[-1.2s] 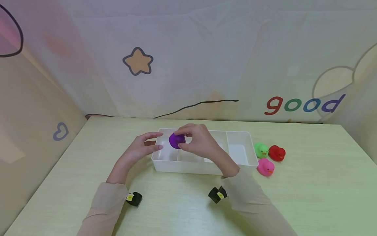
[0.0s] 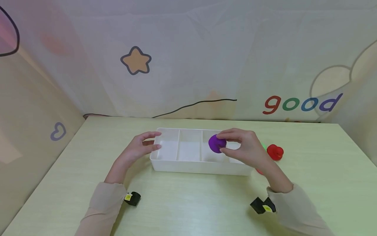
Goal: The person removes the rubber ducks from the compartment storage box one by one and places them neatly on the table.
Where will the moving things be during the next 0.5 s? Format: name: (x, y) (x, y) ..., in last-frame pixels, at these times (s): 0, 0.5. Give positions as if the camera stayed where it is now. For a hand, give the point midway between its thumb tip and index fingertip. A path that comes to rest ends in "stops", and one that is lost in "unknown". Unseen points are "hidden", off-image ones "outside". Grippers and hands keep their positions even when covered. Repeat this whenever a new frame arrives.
purple rubber duck: (217, 144) (233, 147)
right hand: (219, 142) (234, 146)

